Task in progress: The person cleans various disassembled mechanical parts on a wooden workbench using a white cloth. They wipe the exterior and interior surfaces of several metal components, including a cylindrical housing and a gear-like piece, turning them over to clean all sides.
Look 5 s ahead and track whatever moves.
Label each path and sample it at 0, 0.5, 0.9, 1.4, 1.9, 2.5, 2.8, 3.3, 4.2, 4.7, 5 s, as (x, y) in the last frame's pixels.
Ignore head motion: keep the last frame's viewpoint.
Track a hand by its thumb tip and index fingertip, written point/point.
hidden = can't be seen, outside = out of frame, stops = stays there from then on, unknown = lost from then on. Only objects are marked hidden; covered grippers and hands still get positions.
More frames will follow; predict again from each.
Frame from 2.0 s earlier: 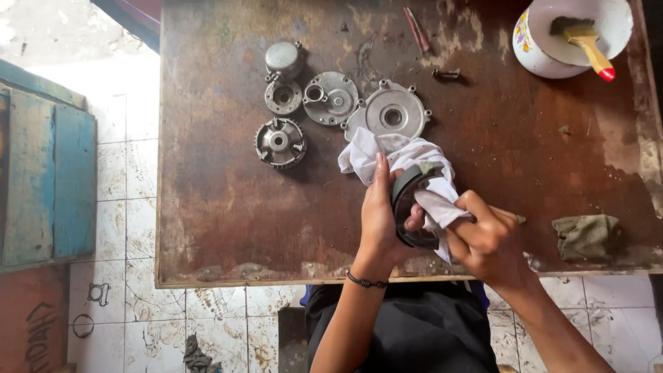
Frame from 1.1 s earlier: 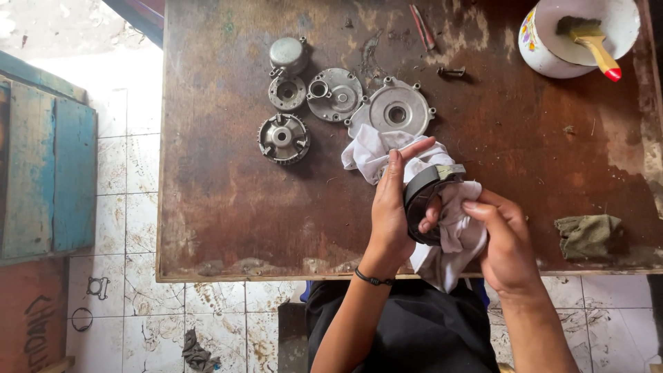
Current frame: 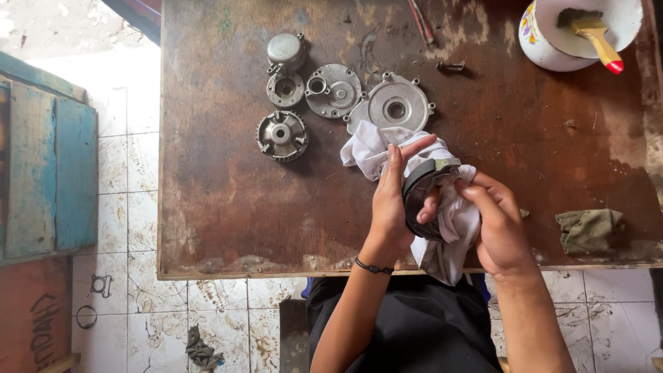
white cloth: (443, 199) (444, 202) (444, 199) (445, 202) (448, 204) (445, 196) (432, 187) (439, 187) (435, 185) (440, 187) (438, 190)
left hand: (390, 147)/(435, 137) (394, 150)/(441, 146) (390, 146)/(439, 144) (393, 146)/(443, 150) (395, 145)/(445, 155) (386, 145)/(436, 152) (379, 147)/(428, 163) (380, 148)/(433, 171) (377, 147)/(423, 177) (379, 150)/(429, 172) (379, 150)/(431, 164)
right hand: (465, 188)/(439, 182) (469, 176)/(439, 177) (460, 180)/(438, 180) (466, 175)/(441, 176) (470, 176)/(443, 178) (468, 186)/(439, 187) (444, 203)/(441, 189) (458, 189)/(454, 184) (448, 199)/(441, 192) (454, 199)/(455, 200) (439, 213)/(433, 208)

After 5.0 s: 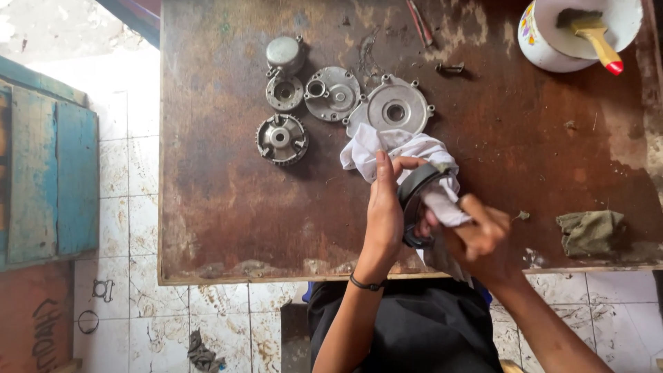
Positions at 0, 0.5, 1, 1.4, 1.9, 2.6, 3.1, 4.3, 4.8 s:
left hand: (375, 155)/(427, 168) (383, 154)/(426, 168) (384, 158)/(426, 166) (372, 159)/(420, 155) (377, 163)/(423, 155) (372, 159)/(422, 151) (374, 158)/(426, 155) (371, 155)/(427, 159) (388, 151)/(425, 162)
right hand: (437, 217)/(430, 212) (455, 208)/(453, 205) (467, 190)/(462, 178) (449, 210)/(444, 199) (457, 204)/(455, 199) (451, 214)/(453, 209) (450, 208)/(445, 196) (440, 206)/(443, 206) (465, 180)/(460, 169)

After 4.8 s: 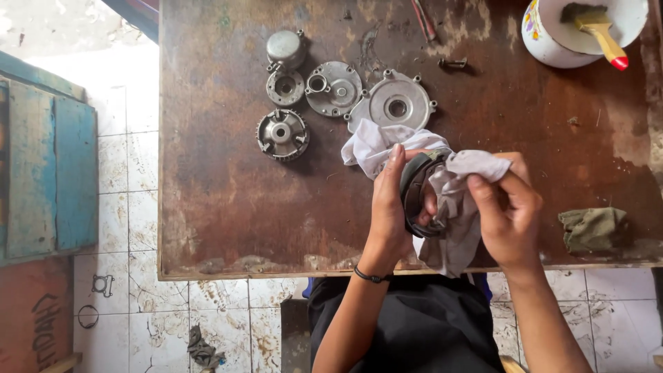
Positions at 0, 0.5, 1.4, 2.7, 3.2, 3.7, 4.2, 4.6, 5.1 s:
curved dark brake shoe: (410, 191) (393, 190) (403, 191) (416, 189) (407, 181) (419, 180) (417, 177) (421, 180) (394, 177)
white cloth: (449, 190) (456, 190) (472, 182) (433, 167) (438, 166) (440, 169) (435, 174) (445, 168) (447, 184)
left hand: (394, 147)/(431, 158) (369, 149)/(407, 155) (382, 148)/(419, 158) (384, 157)/(428, 181) (369, 152)/(416, 167) (397, 147)/(429, 178) (393, 147)/(432, 164) (397, 153)/(432, 177) (370, 151)/(402, 158)
right hand: (472, 176)/(467, 165) (489, 171)/(515, 149) (529, 209)/(518, 190) (455, 202)/(440, 172) (441, 208)/(438, 172) (459, 195)/(440, 176) (455, 200)/(437, 183) (466, 185)/(450, 171) (484, 193)/(478, 164)

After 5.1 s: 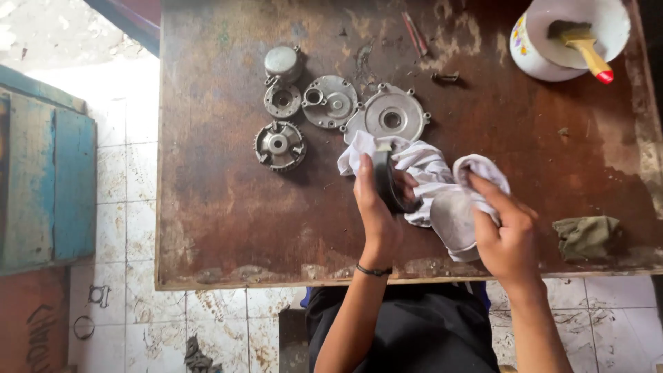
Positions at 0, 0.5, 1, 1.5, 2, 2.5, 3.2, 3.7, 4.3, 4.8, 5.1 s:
curved dark brake shoe: (385, 184) (391, 182) (364, 189) (384, 182) (388, 185) (404, 181) (398, 180) (395, 176) (396, 160) (398, 150) (371, 168)
white cloth: (437, 190) (425, 192) (426, 195) (426, 188) (430, 185) (422, 199) (422, 193) (412, 197) (411, 180) (401, 181) (400, 190)
left hand: (361, 159)/(392, 165) (377, 171)/(402, 146) (317, 169)/(374, 147) (350, 175)/(404, 159) (347, 173)/(403, 153) (386, 163)/(424, 161) (376, 180)/(413, 168) (372, 177)/(420, 161) (377, 162)/(421, 140) (386, 164)/(422, 148) (346, 159)/(386, 135)
right hand: (473, 198)/(466, 170) (415, 229)/(404, 195) (443, 211)/(462, 174) (416, 220)/(419, 194) (420, 201)/(429, 190) (414, 202)/(423, 191) (429, 191)/(427, 186) (430, 191)/(421, 186) (412, 201)/(416, 175) (398, 210)/(391, 173) (401, 225)/(380, 189)

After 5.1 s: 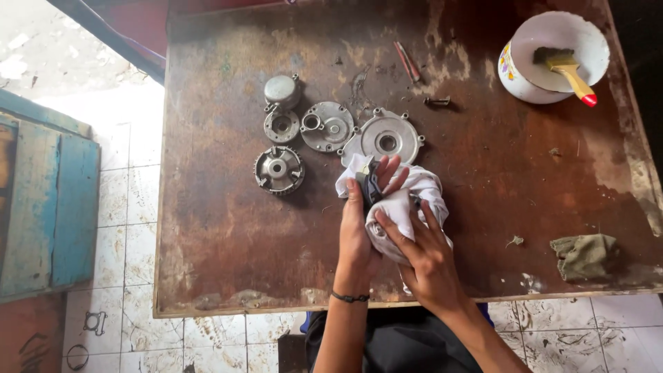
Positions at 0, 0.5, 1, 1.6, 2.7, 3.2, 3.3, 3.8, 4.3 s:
curved dark brake shoe: (371, 189) (386, 171) (381, 157) (349, 131) (345, 154) (379, 155) (353, 156) (379, 143) (370, 137)
white cloth: (399, 209) (394, 202) (394, 182) (385, 175) (389, 183) (383, 180) (385, 185) (385, 178) (394, 184)
left hand: (347, 180)/(385, 158) (363, 178)/(405, 163) (372, 167)/(409, 157) (327, 128)/(370, 112) (325, 148)/(361, 138) (361, 176)/(393, 173) (335, 157)/(373, 151) (359, 160)/(396, 154) (341, 130)/(386, 126)
right hand: (401, 243)/(379, 208) (390, 240)/(378, 204) (396, 225)/(383, 182) (379, 207)/(367, 169) (376, 224)/(372, 197) (380, 221)/(375, 187) (376, 228)/(369, 195) (380, 217)/(374, 183) (397, 220)/(379, 181)

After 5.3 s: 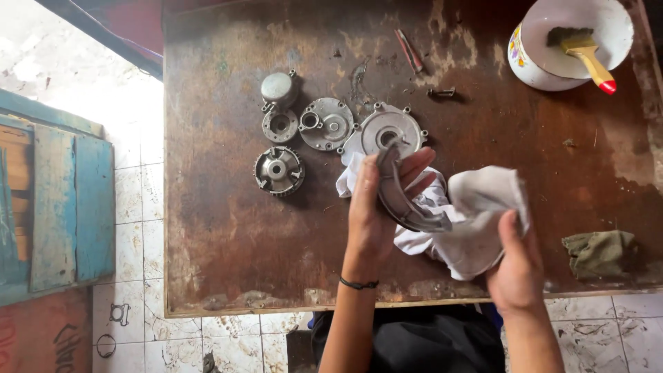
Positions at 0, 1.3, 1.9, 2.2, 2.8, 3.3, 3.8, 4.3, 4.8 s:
curved dark brake shoe: (395, 201) (218, 210) (206, 219) stops
white cloth: (456, 216) (431, 222) (424, 217) (422, 218) (423, 217) (423, 216) (421, 212) (410, 215) (411, 223)
round metal ramp plate: (276, 169) (276, 169) (274, 165) (263, 165) (275, 159) (286, 154) (318, 187) (381, 200) (366, 189)
left hand: (366, 165)/(398, 148) (229, 200)/(220, 194) (286, 181)/(270, 158) (273, 165)/(263, 155) (295, 174)/(300, 129) (299, 154)/(287, 119) (276, 169)/(293, 148) (352, 180)/(397, 167) (332, 173)/(354, 159)
right hand: (508, 213)/(484, 179) (522, 223)/(500, 212) (509, 222)/(490, 215) (503, 223)/(489, 213) (501, 222)/(488, 213) (502, 221)/(487, 213) (471, 206)/(449, 197) (412, 186)/(405, 174) (448, 186)/(407, 182)

